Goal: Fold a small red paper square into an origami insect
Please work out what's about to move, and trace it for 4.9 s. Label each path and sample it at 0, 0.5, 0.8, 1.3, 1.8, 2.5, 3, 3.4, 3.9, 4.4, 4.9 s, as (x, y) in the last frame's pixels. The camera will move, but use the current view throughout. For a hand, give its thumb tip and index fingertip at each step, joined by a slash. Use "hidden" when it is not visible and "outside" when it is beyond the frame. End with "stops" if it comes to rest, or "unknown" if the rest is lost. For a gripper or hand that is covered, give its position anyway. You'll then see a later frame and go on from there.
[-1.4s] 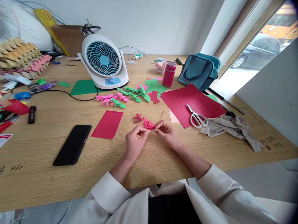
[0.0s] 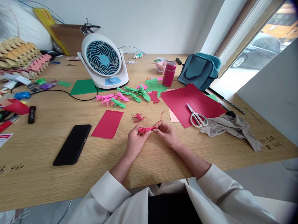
partly folded red paper: (146, 130) (146, 131) (146, 130) (146, 130) (148, 132) (152, 136) (151, 138) (150, 135) (150, 135) (149, 135) (149, 131)
left hand: (151, 131)/(147, 132) (152, 132)/(149, 134) (153, 132)/(152, 130) (153, 132)/(149, 129) (154, 134)/(151, 134) (154, 133)/(152, 135) (155, 134)/(155, 135) (157, 137)/(157, 138) (157, 135)/(157, 140) (156, 135)/(156, 137) (154, 134)/(153, 134)

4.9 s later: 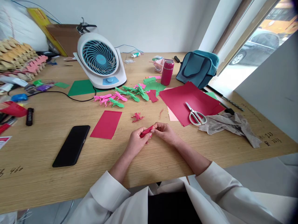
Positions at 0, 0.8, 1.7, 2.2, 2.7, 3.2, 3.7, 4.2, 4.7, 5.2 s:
partly folded red paper: (148, 131) (148, 132) (147, 132) (147, 133) (148, 135) (148, 136) (150, 137) (152, 134) (155, 132) (155, 124)
left hand: (152, 133)/(151, 133) (154, 134)/(152, 135) (149, 130)/(147, 132) (150, 131)/(147, 133) (149, 130)/(148, 132) (150, 133)/(149, 135) (150, 133)/(150, 135) (148, 132)/(148, 134) (150, 135)/(151, 140) (149, 131)/(149, 135)
right hand: (151, 131)/(152, 132) (151, 129)/(154, 130) (151, 130)/(153, 131) (150, 131)/(153, 133) (149, 133)/(151, 134) (148, 135)/(150, 137) (151, 134)/(153, 137) (153, 130)/(156, 134) (155, 126)/(158, 130) (152, 130)/(152, 131)

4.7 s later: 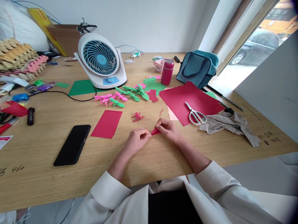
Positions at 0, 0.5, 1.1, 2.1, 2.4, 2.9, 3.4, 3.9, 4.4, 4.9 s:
partly folded red paper: (155, 131) (155, 123) (153, 124) (149, 129) (147, 128) (146, 125) stops
left hand: (150, 135)/(151, 139) (149, 130)/(149, 134) (151, 130)/(150, 131) (150, 129)/(148, 133) (148, 127)/(146, 131) (151, 129)/(149, 129) (151, 128)/(149, 131) (151, 129)/(149, 129) (151, 130)/(149, 132) (151, 130)/(148, 134)
right hand: (155, 125)/(158, 129) (152, 129)/(152, 130) (150, 130)/(150, 131) (148, 135)/(152, 138) (147, 136)/(153, 137) (148, 134)/(153, 136) (148, 134)/(152, 135) stops

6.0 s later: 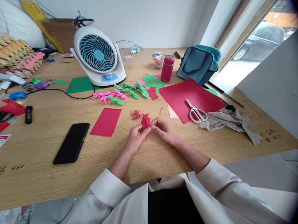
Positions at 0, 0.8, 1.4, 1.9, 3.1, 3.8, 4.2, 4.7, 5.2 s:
partly folded red paper: (146, 122) (148, 123) (153, 122) (152, 125) (149, 130) (149, 133) stops
left hand: (152, 128)/(150, 131) (154, 130)/(152, 132) (149, 127)/(146, 134) (143, 122)/(148, 129) (147, 127)/(148, 128) (145, 131)/(149, 131) (145, 134)/(148, 134) (145, 138)/(152, 135) (145, 141)/(152, 134)
right hand: (151, 126)/(152, 127) (153, 125)/(150, 123) (154, 125)/(152, 116) (155, 124)/(155, 124) (150, 130)/(152, 129) (152, 132)/(151, 134) (152, 133)/(151, 135) (153, 133)/(153, 136) (156, 137)/(153, 138)

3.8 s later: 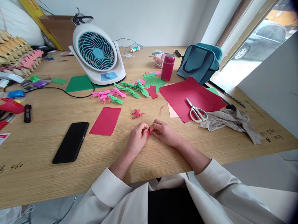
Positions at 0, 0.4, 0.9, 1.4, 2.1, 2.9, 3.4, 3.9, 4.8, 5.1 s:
left hand: (145, 131)/(149, 131) (145, 133)/(148, 133) (145, 137)/(152, 134) (145, 141)/(152, 134) (147, 137)/(152, 134) (148, 133)/(149, 134) (148, 134)/(149, 135) (149, 133)/(149, 134) (146, 140)/(152, 133) (146, 140)/(152, 134)
right hand: (152, 131)/(151, 133) (152, 132)/(151, 134) (153, 133)/(153, 136) (156, 136)/(153, 137) (155, 134)/(154, 136) (156, 132)/(156, 134) (156, 132)/(156, 134) (157, 137)/(151, 134) stops

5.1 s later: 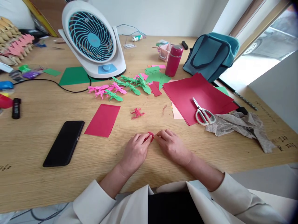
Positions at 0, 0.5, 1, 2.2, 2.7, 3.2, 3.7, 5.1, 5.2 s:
partly folded red paper: (151, 136) (150, 135) (150, 135) (152, 139) (149, 143) (151, 124) stops
left hand: (147, 144)/(154, 137) (148, 145)/(153, 137) (147, 146)/(153, 137) (151, 137)/(151, 136) (156, 135)/(154, 136) (150, 120)/(149, 118) (152, 123)/(150, 125) stops
right hand: (158, 141)/(152, 139) (158, 144)/(153, 141) (157, 144)/(154, 140) (164, 138)/(159, 134) (162, 137)/(158, 132) (147, 124)/(151, 127) (149, 127)/(153, 129) (150, 125)/(152, 128) (150, 124)/(153, 128)

